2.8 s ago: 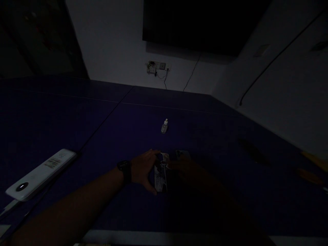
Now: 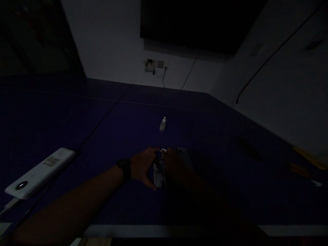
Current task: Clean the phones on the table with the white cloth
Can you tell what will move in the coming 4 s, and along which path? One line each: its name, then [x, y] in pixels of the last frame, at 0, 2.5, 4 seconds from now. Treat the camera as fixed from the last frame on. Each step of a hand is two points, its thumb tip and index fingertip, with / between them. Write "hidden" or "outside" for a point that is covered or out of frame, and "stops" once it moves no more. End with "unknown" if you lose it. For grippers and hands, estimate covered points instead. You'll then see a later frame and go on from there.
phone in patterned case: [159, 170] [162, 166] [165, 165]
white cloth: [163, 150] [154, 174] [184, 181]
right hand: [166, 158]/[160, 153] [155, 182]/[146, 177] [176, 184]/[176, 172]

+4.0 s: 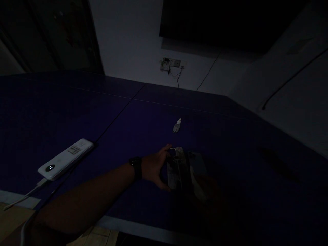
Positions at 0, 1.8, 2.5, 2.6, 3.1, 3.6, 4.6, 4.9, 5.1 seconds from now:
phone in patterned case: [178, 169] [172, 175] [172, 171] [172, 172] [173, 170] [175, 170] [173, 174] stops
white cloth: [198, 189] [177, 158] [180, 193] [180, 184] [181, 176] [182, 176] [181, 153] [180, 173] [178, 156]
left hand: [166, 197]/[173, 161] [171, 201]/[182, 156] [170, 204]/[180, 156] [171, 205]/[180, 156] [172, 194]/[174, 154] [178, 171]/[173, 160] [177, 205]/[181, 158] stops
right hand: [189, 190]/[190, 178] [182, 163]/[170, 153] [185, 197]/[172, 183] [186, 190]/[174, 178] [182, 180]/[175, 171] [182, 180]/[174, 170] [184, 159]/[172, 148] [184, 172]/[171, 161] [181, 160]/[169, 150]

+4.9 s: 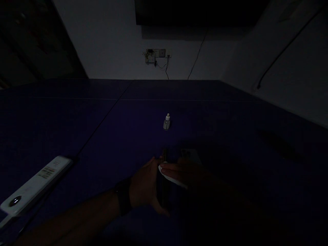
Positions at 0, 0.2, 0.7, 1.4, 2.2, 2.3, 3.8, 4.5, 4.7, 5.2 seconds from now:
white cloth: [172, 179] [169, 158] [169, 156] [172, 170] [173, 207] [172, 185] [168, 156] [168, 199] [166, 194] [174, 164]
left hand: [170, 219]/[169, 160] [170, 216]/[171, 160] [171, 213]/[172, 165] [170, 212]/[171, 161] [169, 201]/[168, 163] [169, 211]/[168, 164] [169, 212]/[169, 162] [171, 199]/[168, 165] [172, 194]/[169, 166] [170, 213]/[171, 163]
right hand: [176, 176]/[160, 167] [173, 161]/[159, 153] [172, 161]/[159, 151] [175, 175]/[159, 162] [170, 202]/[156, 199] [174, 192]/[158, 183] [170, 162]/[159, 146] [172, 218]/[160, 213] [172, 209]/[158, 210] [172, 166]/[158, 155]

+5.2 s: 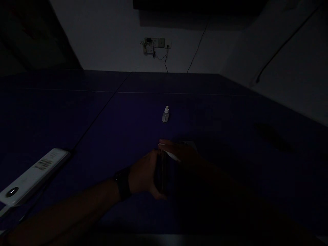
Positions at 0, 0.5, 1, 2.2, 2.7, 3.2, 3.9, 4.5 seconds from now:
white cloth: [173, 155] [173, 160] [170, 150] [168, 149] [170, 149] [172, 150] [171, 149] [171, 160]
right hand: [171, 157]/[157, 147] [172, 161]/[157, 154] [172, 154]/[161, 141] [173, 155]/[158, 143] [174, 155]/[160, 141] [173, 152]/[163, 144] [171, 150]/[162, 142] [172, 160]/[161, 155]

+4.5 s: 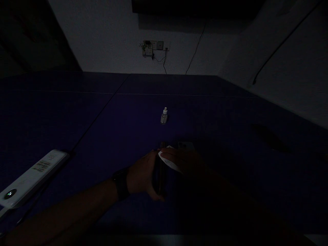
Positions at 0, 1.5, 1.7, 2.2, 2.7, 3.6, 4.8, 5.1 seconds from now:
white cloth: [169, 161] [169, 151] [170, 154] [166, 155] [169, 191] [167, 169] [166, 175] [165, 187]
left hand: [164, 202]/[166, 155] [164, 200]/[166, 155] [164, 200]/[168, 155] [164, 202]/[168, 154] [165, 195]/[164, 158] [163, 201]/[165, 156] [163, 201]/[165, 158] [163, 198]/[163, 158]
right hand: [170, 161]/[159, 156] [172, 156]/[162, 143] [172, 157]/[160, 144] [173, 161]/[158, 147] [177, 207]/[160, 193] [171, 177]/[155, 164] [167, 180]/[152, 172] [167, 194]/[151, 188]

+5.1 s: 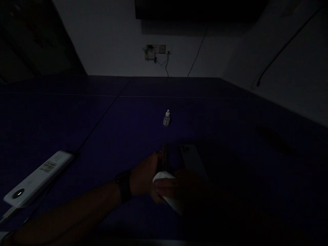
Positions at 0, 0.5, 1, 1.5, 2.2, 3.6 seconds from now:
white cloth: [168, 190] [170, 148] [170, 149] [173, 151] stops
right hand: [170, 198]/[154, 190] [173, 156]/[161, 142] [174, 156]/[163, 143] [173, 155]/[163, 142] [173, 158]/[162, 146] [174, 158]/[162, 143]

